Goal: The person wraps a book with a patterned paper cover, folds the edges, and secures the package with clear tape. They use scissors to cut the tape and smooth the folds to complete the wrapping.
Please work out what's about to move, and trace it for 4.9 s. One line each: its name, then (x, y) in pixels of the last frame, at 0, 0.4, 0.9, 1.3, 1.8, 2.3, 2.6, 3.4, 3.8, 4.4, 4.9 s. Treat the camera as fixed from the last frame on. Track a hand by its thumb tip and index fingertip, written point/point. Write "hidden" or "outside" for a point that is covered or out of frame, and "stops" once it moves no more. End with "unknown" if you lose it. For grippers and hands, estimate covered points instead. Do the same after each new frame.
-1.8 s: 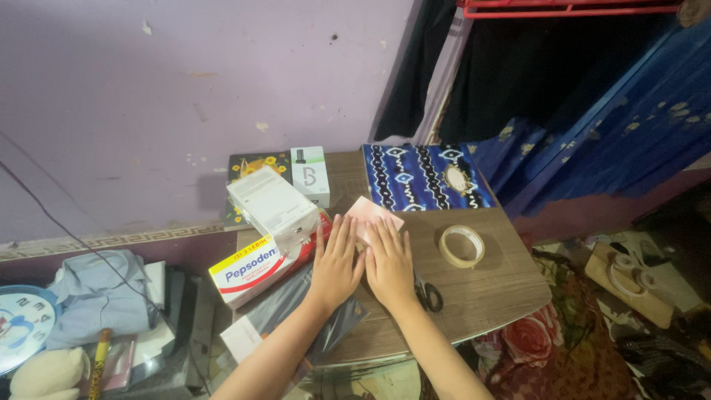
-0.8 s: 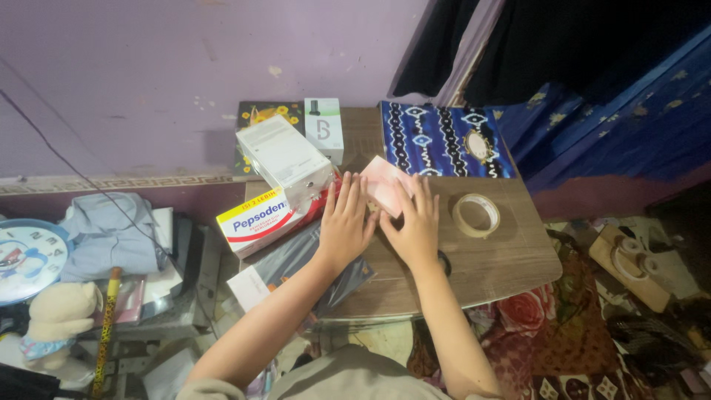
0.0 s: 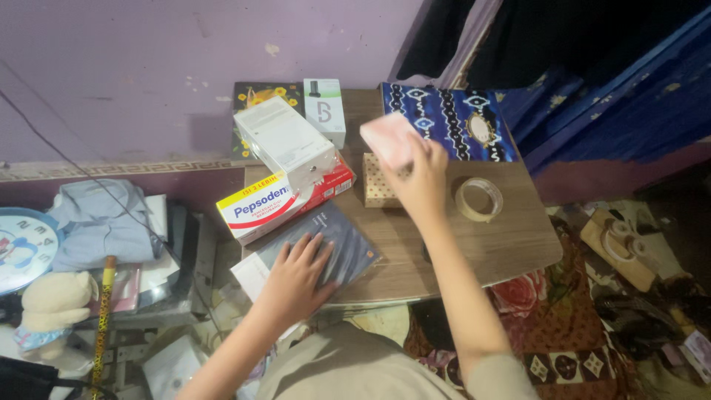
small pink box: (391, 138) (365, 111) (364, 123) stops
tan polka-dot box: (379, 181) (379, 181) (379, 181) (390, 180) (411, 169) (442, 178) (476, 189) stops
stack of blue patterned paper covers: (450, 123) (450, 123) (450, 123) (468, 137) (532, 109) (460, 225) (436, 248) (428, 260) (412, 255) (392, 298) (406, 133)
blue patterned paper cover with white back: hidden hidden hidden hidden hidden hidden hidden (446, 198) (491, 180) (457, 201) (434, 202)
left hand: (339, 283)/(331, 238) (348, 300)/(333, 243) (342, 305)/(351, 244) (393, 231)/(400, 192) (418, 206)/(415, 169) (395, 255)/(404, 243) (375, 267)/(388, 263) (386, 273)/(385, 260) (375, 281)/(363, 268) (338, 307)/(319, 282) (337, 123)/(316, 99)
right hand: (384, 167)/(410, 137) (356, 131)/(376, 107) (460, 169)/(462, 141) (483, 180)/(478, 168) (599, 121)/(594, 120) (520, 185)/(509, 183) (427, 273)/(448, 217) (476, 229)/(474, 212) (601, 198)/(587, 189) (569, 209)/(550, 204) (543, 216)/(524, 208)

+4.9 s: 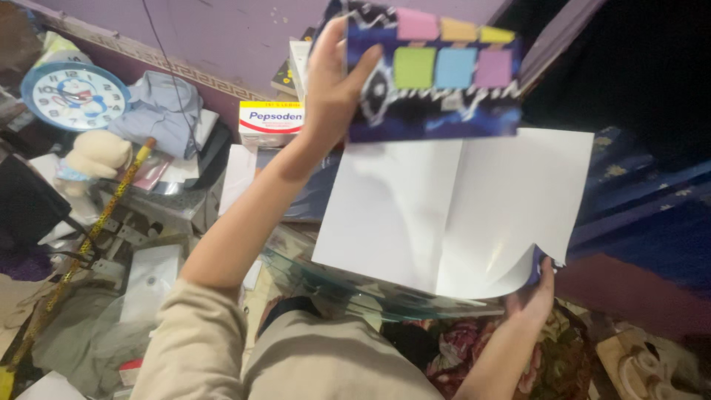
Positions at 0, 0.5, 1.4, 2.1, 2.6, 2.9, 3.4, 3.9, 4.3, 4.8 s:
stack of blue patterned paper covers: (428, 69) (421, 103) (449, 119) (449, 119) (449, 119) (449, 119) (446, 119) (482, 128) (480, 134) (474, 135)
blue patterned paper cover with white back: (450, 211) (448, 218) (503, 254) (374, 136) (313, 179) (321, 217) (330, 230) (391, 254) (395, 256) (408, 267)
roll of clear tape: hidden hidden hidden (488, 210) (506, 195) stops
black-handled scissors: (424, 233) (424, 233) (424, 233) (424, 233) (438, 235) (489, 251) (499, 245) (509, 239) (509, 239) hidden
left hand: (380, 50)/(371, 23) (417, 108)/(407, 95) (474, 351)/(501, 268) (284, 167)/(288, 150) (266, 236)/(271, 219) (282, 285)/(269, 268) (286, 309)/(282, 289) (353, 327)/(353, 324) (359, 342)/(375, 325) (370, 343)/(368, 329)
right hand: (549, 264)/(535, 254) (553, 266)/(538, 250) (640, 322)/(612, 290) (485, 233)/(493, 224) (427, 257)/(434, 239) (476, 266)/(482, 261) (474, 188)/(460, 160) (551, 176)/(544, 151) (545, 214)/(549, 202) (504, 254)/(538, 230)

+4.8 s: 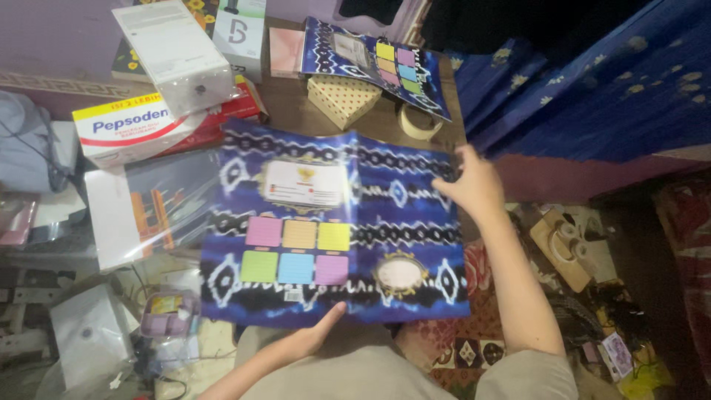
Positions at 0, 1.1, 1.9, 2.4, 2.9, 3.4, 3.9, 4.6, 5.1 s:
blue patterned paper cover with white back: (349, 226) (355, 203) (358, 195) (359, 192) (351, 204) (339, 203) (339, 202) (350, 199) (353, 204)
black-handled scissors: hidden (369, 158) (277, 99) stops
white iPhone box: (176, 56) (176, 56) (176, 56) (180, 54) (262, 101) (387, 193) (390, 202) (383, 195) (384, 195)
left hand: (336, 310)/(331, 295) (372, 257)/(376, 218) (368, 250)/(367, 205) (368, 232)/(375, 208) (356, 251)/(359, 213) (357, 258)/(353, 220) (349, 273)/(342, 237) (236, 201)/(219, 209) (231, 215)/(213, 228)
right hand: (434, 183)/(459, 149) (354, 176)/(356, 149) (292, 100)/(279, 86) (183, 124)/(167, 61) (320, 128)/(336, 100) (450, 188)/(420, 192) (444, 170)/(422, 182) (423, 186)/(420, 179) (424, 191)/(424, 190)

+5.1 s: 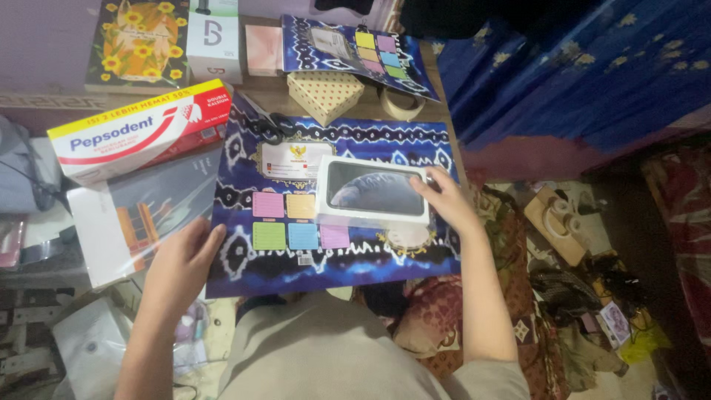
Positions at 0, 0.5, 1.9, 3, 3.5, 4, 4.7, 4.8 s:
blue patterned paper cover with white back: (342, 204) (343, 202) (343, 202) (333, 220) (323, 221) (337, 221) stops
white iPhone box: (373, 191) (362, 186) (365, 178) (345, 194) (327, 203) (350, 199) hidden hidden
left hand: (221, 230)/(205, 245) (270, 181)/(269, 146) (245, 144)/(208, 130) (311, 200)/(310, 196) (225, 170)/(255, 160) (316, 172)/(283, 147) (263, 224)/(255, 185) (265, 241)/(264, 206)
right hand: (413, 182)/(413, 181) (361, 206)/(378, 154) (342, 214)/(356, 159) (335, 227)/(318, 184) (307, 236)/(317, 185) (333, 232)/(327, 189) (333, 190)/(343, 191) (336, 186)/(345, 187)

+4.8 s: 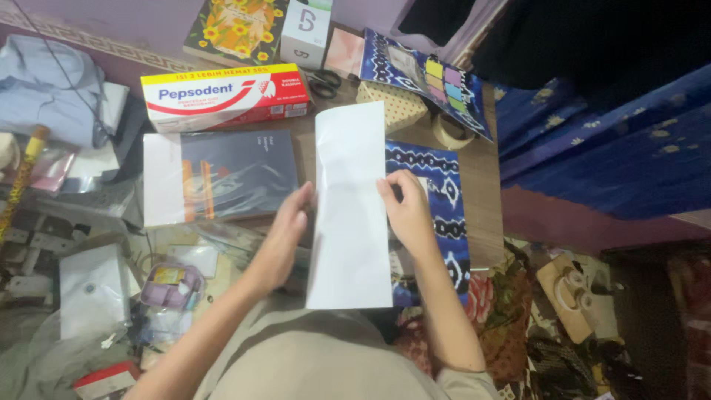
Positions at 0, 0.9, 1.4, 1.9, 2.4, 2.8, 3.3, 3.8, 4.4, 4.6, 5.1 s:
blue patterned paper cover with white back: (371, 217) (368, 217) (359, 216) (356, 223) (354, 213) (356, 211) (358, 212) (359, 213) (360, 220) (360, 218) (358, 213)
left hand: (306, 212)/(310, 181) (343, 221)/(359, 184) (342, 221)/(367, 185) (334, 218)/(355, 184) (333, 214)/(355, 180) (335, 213)/(355, 179) (334, 216)/(356, 180) (335, 220)/(360, 185) (336, 226)/(368, 189) (338, 227)/(370, 190) (355, 229)/(394, 195)
right hand: (379, 183)/(387, 187) (375, 190)/(380, 168) (404, 186)/(407, 169) (451, 248)/(472, 256) (437, 221)/(434, 219) (400, 207)/(409, 217) (425, 184)/(411, 182) (414, 160)/(414, 147) (422, 162)/(408, 162) (398, 158)/(416, 141) (431, 144)/(426, 119)

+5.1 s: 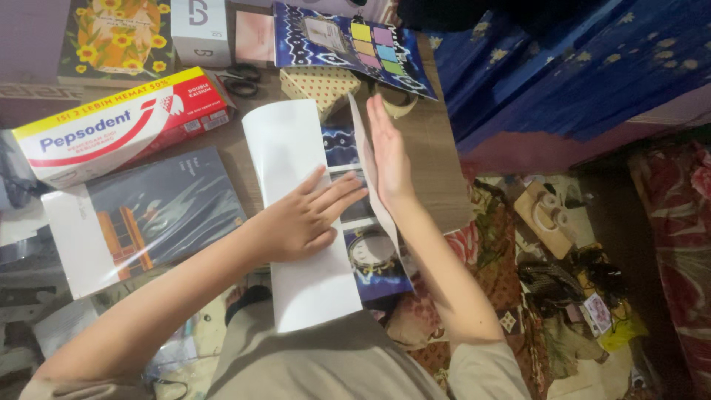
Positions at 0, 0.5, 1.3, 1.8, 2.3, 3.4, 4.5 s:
blue patterned paper cover with white back: (331, 211) (333, 215) (334, 216) (311, 231) (337, 221) (307, 210) (326, 204)
white iPhone box: (355, 202) (355, 202) (355, 202) (333, 207) (318, 212) (291, 192) hidden
left hand: (332, 234)/(361, 189) (345, 226)/(362, 196) (323, 240)/(339, 190) (177, 292)/(179, 225) (260, 255)/(261, 201) (246, 300)/(233, 284) (347, 331)/(337, 263)
right hand: (384, 122)/(372, 96) (430, 142)/(405, 113) (454, 233)/(468, 200) (382, 250)/(362, 181) (310, 290)/(343, 218) (309, 263)/(319, 203) (353, 258)/(338, 216)

